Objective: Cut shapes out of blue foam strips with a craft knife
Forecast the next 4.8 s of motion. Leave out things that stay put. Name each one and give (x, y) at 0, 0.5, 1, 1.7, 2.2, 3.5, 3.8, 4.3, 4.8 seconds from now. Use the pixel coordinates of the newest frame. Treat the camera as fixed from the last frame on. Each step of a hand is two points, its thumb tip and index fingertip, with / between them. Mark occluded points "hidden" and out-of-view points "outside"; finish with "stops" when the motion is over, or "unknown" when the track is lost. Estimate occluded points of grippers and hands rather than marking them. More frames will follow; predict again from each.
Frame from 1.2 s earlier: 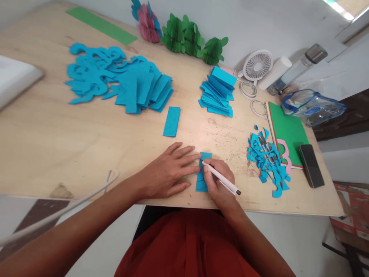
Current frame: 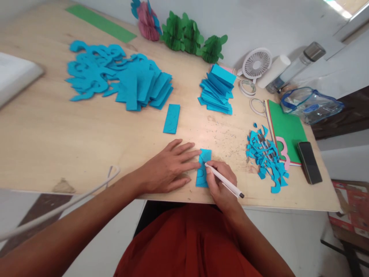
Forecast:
white pen-style craft tool: (224, 180) (224, 180) (224, 181) (225, 181) (225, 181) (225, 180) (224, 180) (222, 180) (238, 180)
curvy blue cut-out template: (202, 168) (202, 168) (202, 168) (202, 168) (202, 168) (202, 168) (202, 168) (205, 168) (213, 167)
left hand: (190, 180)/(201, 167) (190, 179)/(202, 167) (190, 179)/(201, 168) (190, 179)/(202, 168) (189, 179)/(202, 169) (198, 164)/(198, 160) (198, 169)/(199, 168) (199, 170)/(200, 170) (198, 167)/(198, 164)
right hand: (210, 169)/(205, 168) (211, 169)/(205, 168) (211, 169)/(205, 169) (210, 169)/(205, 169) (210, 170)/(204, 170) (216, 167)/(214, 155) (217, 168)/(214, 157) (213, 173)/(212, 160) (229, 170)/(228, 161)

